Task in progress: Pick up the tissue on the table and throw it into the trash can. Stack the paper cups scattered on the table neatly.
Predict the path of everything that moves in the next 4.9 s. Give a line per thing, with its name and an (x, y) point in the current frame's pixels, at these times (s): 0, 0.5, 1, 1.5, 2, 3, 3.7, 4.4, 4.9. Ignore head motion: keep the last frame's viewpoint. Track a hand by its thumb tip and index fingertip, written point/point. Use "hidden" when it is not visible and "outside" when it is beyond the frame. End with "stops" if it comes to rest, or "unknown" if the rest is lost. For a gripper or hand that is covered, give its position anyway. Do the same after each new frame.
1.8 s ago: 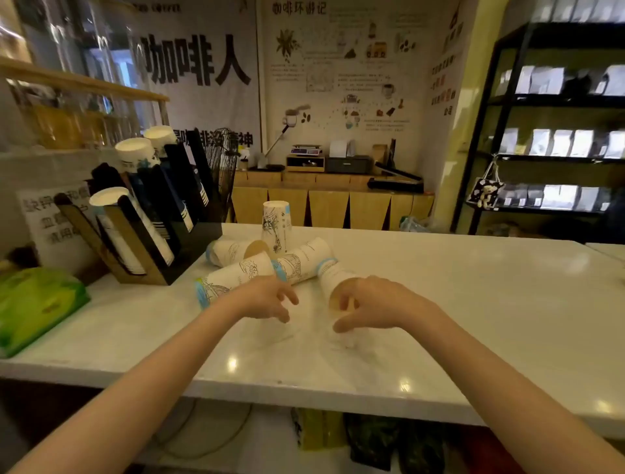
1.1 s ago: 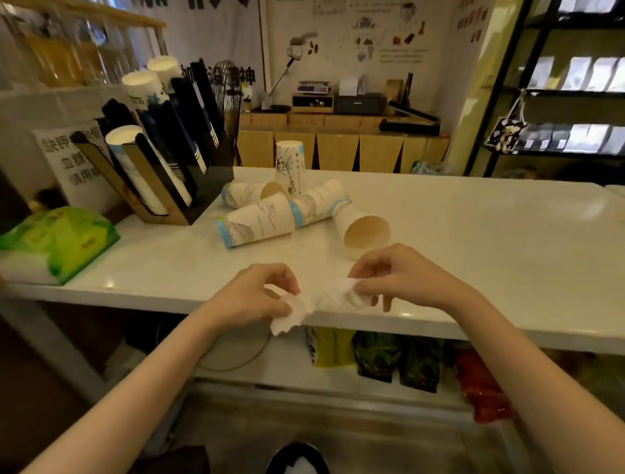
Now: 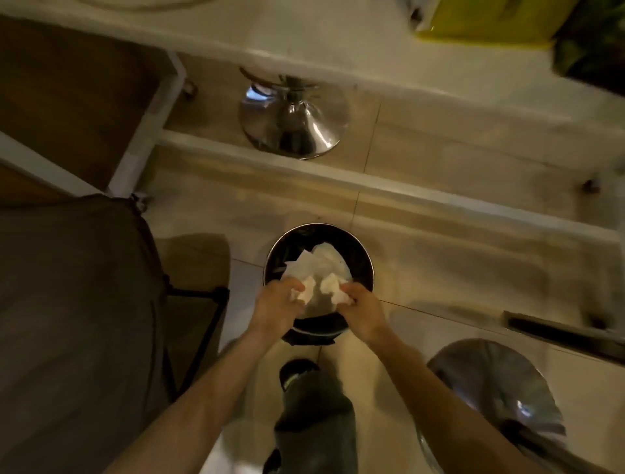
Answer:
left hand: (303, 298)/(305, 287) (311, 317)/(298, 284) unknown
right hand: (341, 302)/(341, 289) (344, 306)/(352, 275) unknown

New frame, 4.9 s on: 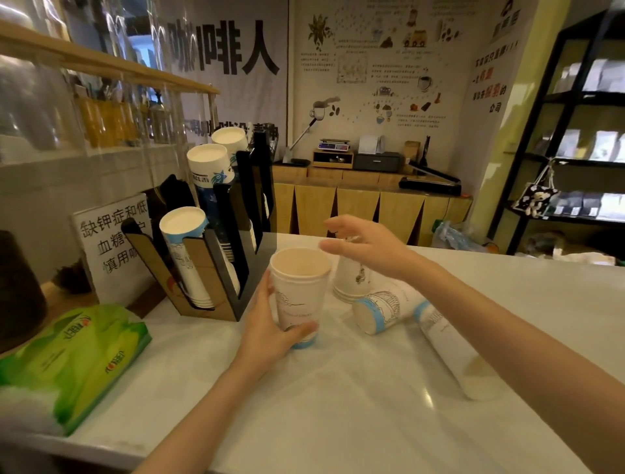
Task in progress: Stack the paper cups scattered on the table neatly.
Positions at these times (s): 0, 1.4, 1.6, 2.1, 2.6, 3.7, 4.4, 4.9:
white paper cup with blue base: (300, 298) (313, 304) (313, 304) (313, 304) (303, 310) (317, 287) (355, 184) (370, 225)
white paper cup with blue base: (387, 307) (408, 231) (356, 186) (306, 234) (303, 256) hidden hidden hidden
white paper cup with blue base: (457, 352) (451, 310) (426, 267) (371, 168) (321, 211) hidden hidden hidden
left hand: (319, 319)/(273, 266) (422, 265)/(380, 207) (377, 222)/(329, 163) (328, 264)/(287, 209) (325, 269)/(294, 231) (334, 322)/(305, 262) (362, 176)/(335, 124) (379, 210)/(360, 177)
right hand: (319, 240)/(320, 219) (436, 279)/(436, 291) (415, 248)/(414, 258) (358, 189)/(369, 131) (349, 248)/(300, 226) (327, 257)/(319, 226) (387, 213)/(377, 210) (395, 239)/(383, 252)

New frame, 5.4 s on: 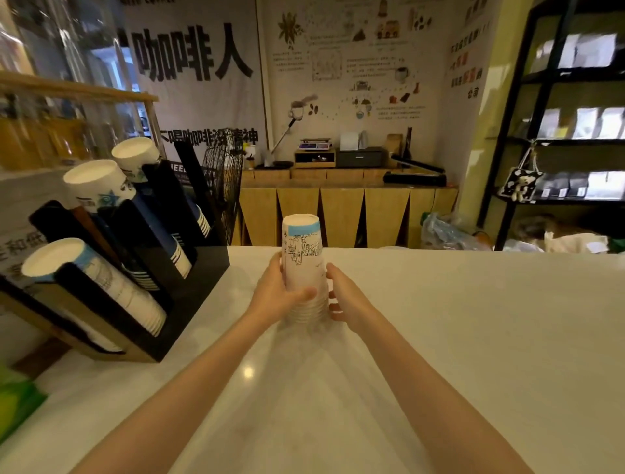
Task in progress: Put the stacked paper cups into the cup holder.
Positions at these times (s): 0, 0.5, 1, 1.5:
white paper cup with blue base: (304, 262) (300, 238) (156, 135) outside
left hand: (319, 288)/(289, 249) (304, 288)/(270, 239) (158, 221)/(96, 137) (59, 254)/(1, 197)
right hand: (332, 265)/(320, 275) (311, 255)/(299, 260) (193, 183)/(180, 174) (78, 199)/(76, 195)

